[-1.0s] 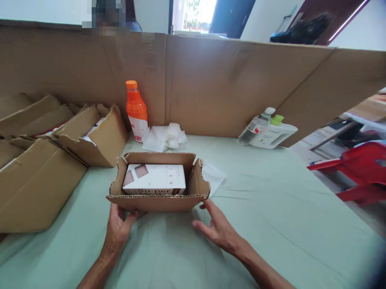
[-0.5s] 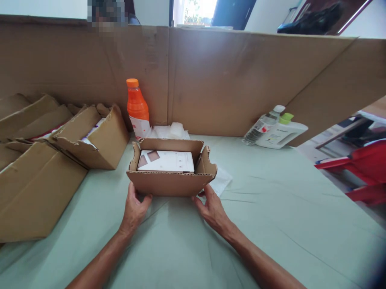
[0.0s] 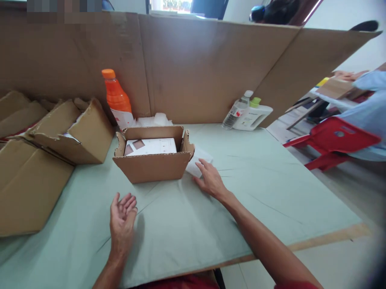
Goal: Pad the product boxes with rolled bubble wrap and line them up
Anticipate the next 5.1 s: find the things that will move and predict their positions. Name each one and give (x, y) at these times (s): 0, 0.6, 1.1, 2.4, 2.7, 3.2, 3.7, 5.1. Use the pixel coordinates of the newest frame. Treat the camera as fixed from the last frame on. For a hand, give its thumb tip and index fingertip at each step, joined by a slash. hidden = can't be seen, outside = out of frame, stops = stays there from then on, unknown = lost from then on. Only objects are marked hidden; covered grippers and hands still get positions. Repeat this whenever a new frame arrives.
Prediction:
square bubble wrap sheet: (200, 161) (194, 216) (192, 233) (220, 226) (217, 221) (208, 239) (202, 240) (217, 272)
left hand: (135, 202)/(119, 192) (175, 258)/(181, 231) (177, 268)/(192, 257) (204, 271)/(208, 258) (183, 234)/(186, 215) (174, 256)/(179, 241) (171, 268)/(184, 252) (182, 258)/(180, 256)
right hand: (195, 177)/(193, 166) (210, 240)/(199, 235) (205, 214)/(198, 204) (238, 192)/(235, 183) (235, 204)/(232, 190) (227, 210)/(224, 195) (237, 249)/(228, 229) (248, 265)/(243, 259)

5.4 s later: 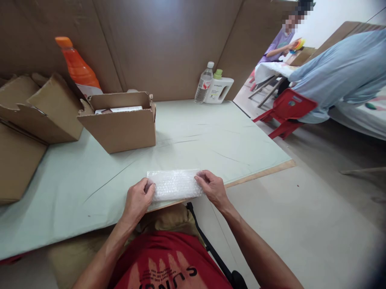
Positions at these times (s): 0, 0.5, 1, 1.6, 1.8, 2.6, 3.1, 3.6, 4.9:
square bubble wrap sheet: (175, 185) (175, 184) (142, 182) (133, 189) (132, 190) (130, 186) (129, 184) (127, 189) (132, 189)
left hand: (153, 184)/(151, 191) (151, 184)/(150, 174) (126, 193)/(126, 193) (121, 206)/(121, 204) (119, 207)/(116, 202) (119, 211)/(117, 191) (120, 196)/(122, 186) (120, 207)/(122, 190) (121, 188)/(117, 175)
right hand: (196, 176)/(196, 177) (194, 175)/(194, 175) (160, 157)/(155, 151) (135, 158)/(126, 151) (140, 187)/(129, 182) (145, 199)/(139, 195) (148, 204)/(135, 200) (141, 191)/(134, 190) (137, 186)/(139, 181)

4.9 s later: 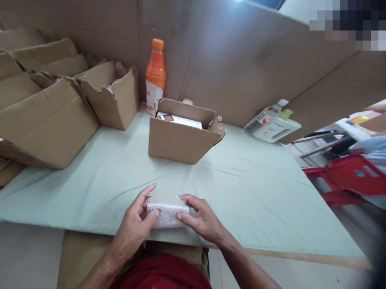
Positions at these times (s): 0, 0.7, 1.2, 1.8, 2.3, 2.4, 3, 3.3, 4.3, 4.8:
cardboard box with white product carton: (182, 133) (182, 133) (182, 133) (182, 133) (182, 133) (182, 133) (226, 159) (202, 165) (280, 153) (307, 148)
square bubble wrap sheet: (167, 214) (217, 125) (209, 124) (207, 125) (207, 127) (207, 127) (255, 161) (235, 180) hidden hidden
left hand: (158, 208)/(151, 186) (157, 167)/(159, 161) (158, 166)/(161, 162) (158, 167)/(161, 163) (153, 165)/(154, 160) (150, 160)/(145, 150) (193, 166)/(188, 156) (168, 166)/(159, 158) (218, 192)/(219, 178) (217, 191)/(223, 180)
right hand: (177, 215)/(176, 207) (224, 119)/(222, 116) (210, 126)/(208, 127) (208, 125)/(208, 124) (229, 119)/(225, 120) (230, 147)/(227, 142) (231, 183)/(234, 180) (215, 211)/(244, 185) unknown

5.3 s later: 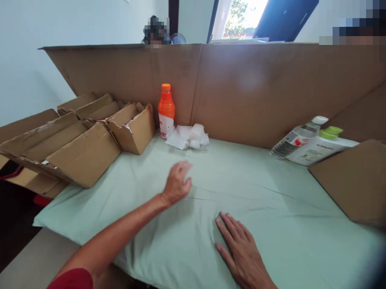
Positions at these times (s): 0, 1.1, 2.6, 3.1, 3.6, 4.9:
cardboard box with purple-edged white packs: (131, 128) (147, 188) hidden (165, 177) (175, 179) (161, 171)
small bubble wrap piece: hidden hidden (220, 142) (230, 172) stops
left hand: (188, 180)/(193, 165) (104, 202)/(95, 182) unknown
right hand: (220, 241)/(216, 219) (185, 235)/(186, 206) (228, 145)/(230, 145) unknown

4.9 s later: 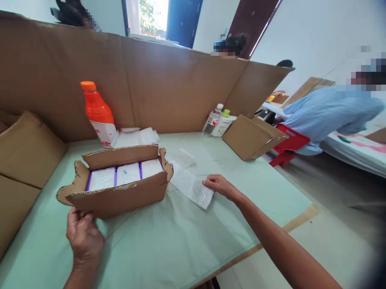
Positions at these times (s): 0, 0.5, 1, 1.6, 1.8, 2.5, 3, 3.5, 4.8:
cardboard box with purple-edged white packs: (119, 185) (127, 177) (124, 171) (131, 165) (131, 164) (133, 161) stops
long bubble wrap strip: (192, 186) (189, 183) (189, 183) (189, 183) (189, 183) (171, 208) (143, 235) (155, 226) (130, 143)
left hand: (92, 209)/(85, 204) (98, 206)/(92, 196) (100, 203)/(95, 191) (115, 202)/(102, 184) (115, 199)/(102, 182) (104, 200)/(92, 189) (100, 252)/(99, 236) (125, 242)/(130, 228) (95, 149)/(96, 152)
right hand: (202, 179)/(210, 184) (162, 191)/(161, 180) (180, 171)/(176, 168) (162, 191)/(161, 173) (172, 185)/(170, 173) (188, 211)/(187, 210) (172, 215)/(161, 213) (187, 209)/(182, 202) (159, 135)/(154, 135)

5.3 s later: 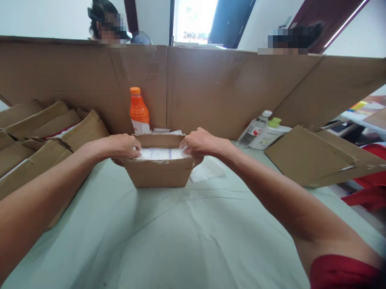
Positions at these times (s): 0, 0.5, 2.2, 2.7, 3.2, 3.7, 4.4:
cardboard box with purple-edged white packs: (161, 163) (161, 163) (207, 225) outside hidden hidden (321, 205)
small bubble wrap piece: (208, 169) (208, 169) (208, 169) (208, 169) (208, 169) (208, 169) (163, 145)
long bubble wrap strip: (162, 153) (160, 151) (196, 219) hidden hidden hidden hidden
left hand: (136, 153)/(134, 152) (125, 143)/(127, 142) unknown
right hand: (190, 149)/(191, 154) (198, 144)/(191, 146) (235, 277)/(251, 220) outside unknown

